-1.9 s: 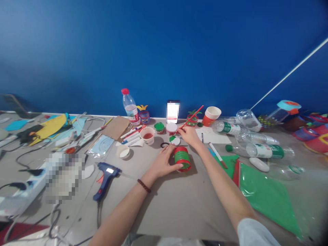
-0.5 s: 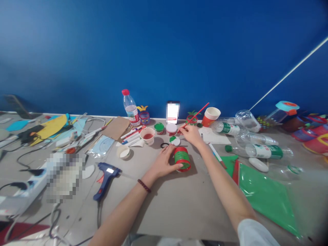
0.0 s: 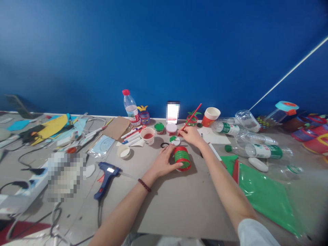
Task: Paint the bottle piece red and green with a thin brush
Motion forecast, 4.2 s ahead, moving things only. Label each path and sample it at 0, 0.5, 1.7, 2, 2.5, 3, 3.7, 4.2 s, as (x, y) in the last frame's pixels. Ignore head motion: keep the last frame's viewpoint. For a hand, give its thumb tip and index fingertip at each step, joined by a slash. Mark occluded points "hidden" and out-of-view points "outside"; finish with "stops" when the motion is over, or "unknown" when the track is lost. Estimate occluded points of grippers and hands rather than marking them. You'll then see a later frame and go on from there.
long thin red paintbrush: (189, 120) (188, 123) (224, 145) (226, 146) (226, 150) (226, 152) (230, 152) (231, 153)
left hand: (183, 165)/(178, 146) (183, 164)/(178, 146) (183, 172)/(173, 146) (183, 170)/(174, 145) (184, 168)/(176, 145) stops
right hand: (179, 131)/(178, 135) (177, 132)/(176, 135) (206, 144)/(203, 145) (205, 148)/(201, 150) (199, 152)/(196, 154) (195, 154)/(193, 156) stops

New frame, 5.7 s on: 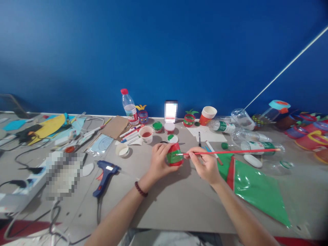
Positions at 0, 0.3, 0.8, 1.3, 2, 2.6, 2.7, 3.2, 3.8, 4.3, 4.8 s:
long thin red paintbrush: (225, 152) (231, 151) (232, 148) (235, 155) (229, 155) (237, 155) (238, 153) (228, 157) (234, 153) (228, 155) (234, 153)
right hand: (191, 153)/(188, 156) (195, 151)/(191, 155) (196, 150)/(194, 153) (194, 152)/(190, 155) (191, 155)/(188, 157) (196, 151)/(192, 154) (197, 150)/(194, 153) (190, 156)/(186, 158) (196, 151)/(193, 154) (191, 154)/(187, 156) (195, 150)/(192, 153)

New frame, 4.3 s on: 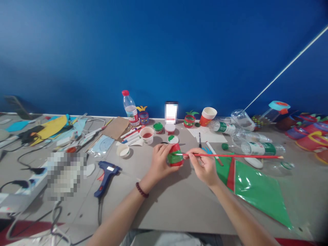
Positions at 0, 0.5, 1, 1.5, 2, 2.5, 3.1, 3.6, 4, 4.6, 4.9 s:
long thin red paintbrush: (228, 156) (233, 153) (221, 148) (223, 151) (230, 149) (217, 150) (224, 147) (223, 147) (221, 154) (234, 151) (222, 153)
right hand: (191, 154)/(188, 156) (196, 150)/(193, 153) (191, 151)/(189, 155) (190, 153)/(188, 158) (194, 150)/(193, 154) (190, 152)/(188, 155) (193, 150)/(191, 155) (196, 150)/(193, 154) (189, 156)/(186, 159) (197, 151)/(194, 154) (191, 155)/(188, 159)

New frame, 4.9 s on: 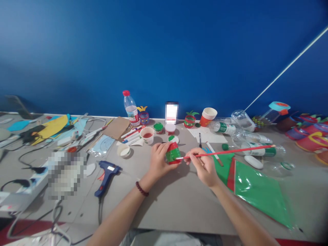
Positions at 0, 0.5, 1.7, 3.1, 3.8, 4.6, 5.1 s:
long thin red paintbrush: (222, 152) (228, 157) (233, 153) (218, 151) (225, 161) (241, 157) (230, 151)
right hand: (191, 155)/(188, 159) (192, 156)/(188, 159) (191, 152)/(186, 154) (183, 152)/(180, 156) (183, 154)/(180, 156) (198, 149)/(195, 150) (197, 149)/(194, 153)

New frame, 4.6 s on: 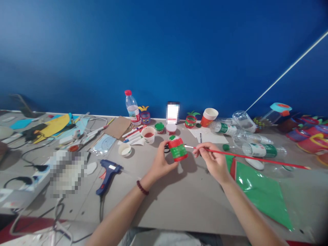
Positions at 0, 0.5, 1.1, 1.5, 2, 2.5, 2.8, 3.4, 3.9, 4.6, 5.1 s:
red and green painted bottle piece: (178, 150) (180, 154) (180, 153) (179, 154) (183, 158) (182, 155) stops
long thin red paintbrush: (243, 156) (232, 151) (242, 151) (236, 152) (242, 141) (195, 121) (192, 123) (189, 124) stops
left hand: (178, 160)/(171, 142) (178, 163)/(176, 145) (178, 163)/(176, 145) (178, 163)/(176, 145) (184, 169)/(179, 148) (183, 165)/(177, 145) (184, 163)/(178, 145) stops
right hand: (200, 149)/(197, 150) (199, 149)/(196, 152) (205, 147)/(203, 150) (199, 150)/(197, 153) (201, 137)/(199, 140) (179, 129)/(178, 132) (179, 130)/(177, 133) (178, 131)/(176, 133) (178, 130)/(176, 132) (177, 131)/(174, 132) (176, 131)/(174, 133)

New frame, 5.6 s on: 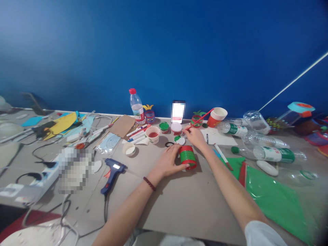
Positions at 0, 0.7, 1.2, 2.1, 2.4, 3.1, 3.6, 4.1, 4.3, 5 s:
red and green painted bottle piece: (188, 157) (188, 157) (185, 155) (179, 155) stops
long thin red paintbrush: (197, 122) (196, 122) (221, 121) (227, 156) (226, 157) (232, 157) (229, 161) (237, 158) (241, 157) (237, 159)
right hand: (184, 130)/(182, 132) (182, 131)/(181, 133) (194, 125)/(195, 130) (199, 157)/(197, 160) (196, 158)/(195, 161) (198, 158)/(197, 161) (194, 161)/(193, 164) (200, 157)/(199, 162) (202, 156)/(202, 160) (199, 159)/(198, 163)

